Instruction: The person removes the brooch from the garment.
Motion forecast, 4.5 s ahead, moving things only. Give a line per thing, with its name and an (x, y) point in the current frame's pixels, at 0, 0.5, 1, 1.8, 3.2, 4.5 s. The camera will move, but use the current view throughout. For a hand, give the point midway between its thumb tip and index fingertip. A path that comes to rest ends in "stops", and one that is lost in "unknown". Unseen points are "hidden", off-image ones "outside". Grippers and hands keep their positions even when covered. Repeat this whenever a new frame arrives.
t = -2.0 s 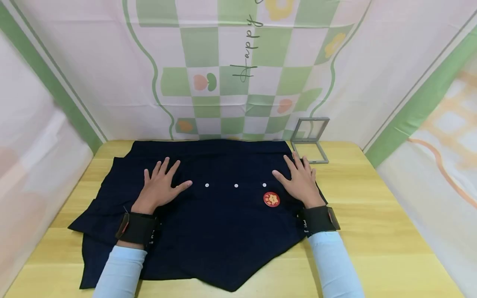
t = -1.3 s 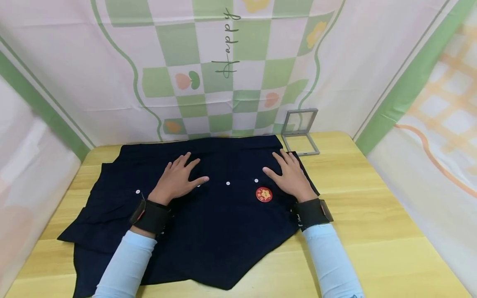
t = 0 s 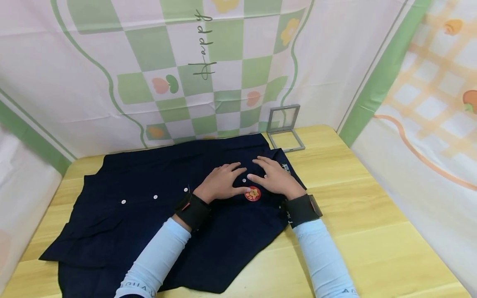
left hand: (256, 180) (262, 188) (262, 197) (260, 198) (256, 195) (254, 194)
right hand: (259, 169) (258, 177) (258, 188) (257, 191) stops

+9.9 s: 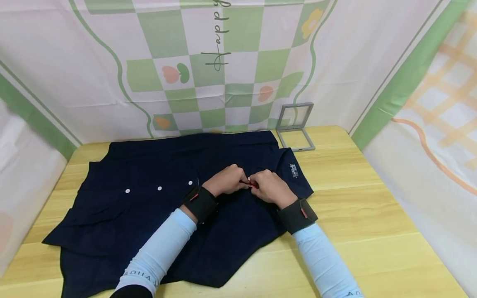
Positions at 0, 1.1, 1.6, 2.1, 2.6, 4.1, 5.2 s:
right hand: (262, 190) (263, 190) (262, 191) (259, 191) (267, 182) (264, 188) (264, 188)

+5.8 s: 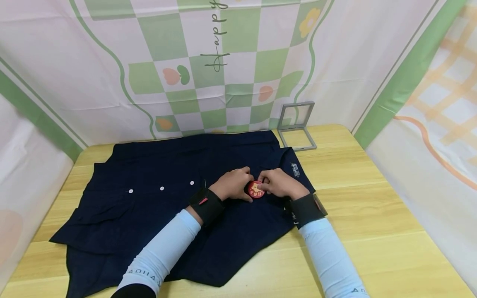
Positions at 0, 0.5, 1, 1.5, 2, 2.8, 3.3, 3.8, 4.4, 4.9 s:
round red brooch with yellow star: (256, 190) (258, 190) (259, 189) (261, 188) (262, 188) (262, 184) (260, 183) (244, 174) (210, 167) (208, 169)
left hand: (261, 194) (261, 194) (262, 193) (262, 193) (262, 193) (260, 188) (223, 169) (216, 167) (212, 164) (216, 168)

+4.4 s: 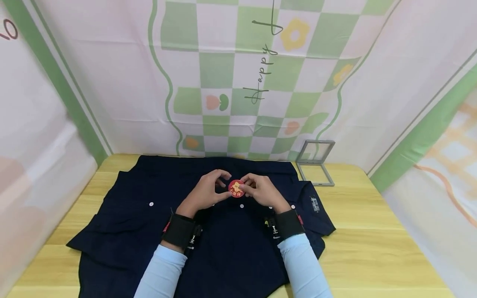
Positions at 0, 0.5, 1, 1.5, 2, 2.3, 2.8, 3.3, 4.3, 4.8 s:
round red brooch with yellow star: (236, 189) (234, 190) (234, 190) (228, 184) (226, 181) (226, 182) (227, 181) (231, 179) stops
right hand: (247, 187) (245, 187) (245, 187) (244, 184) (240, 184) (240, 183) (241, 184) (244, 180) (247, 178) (247, 177)

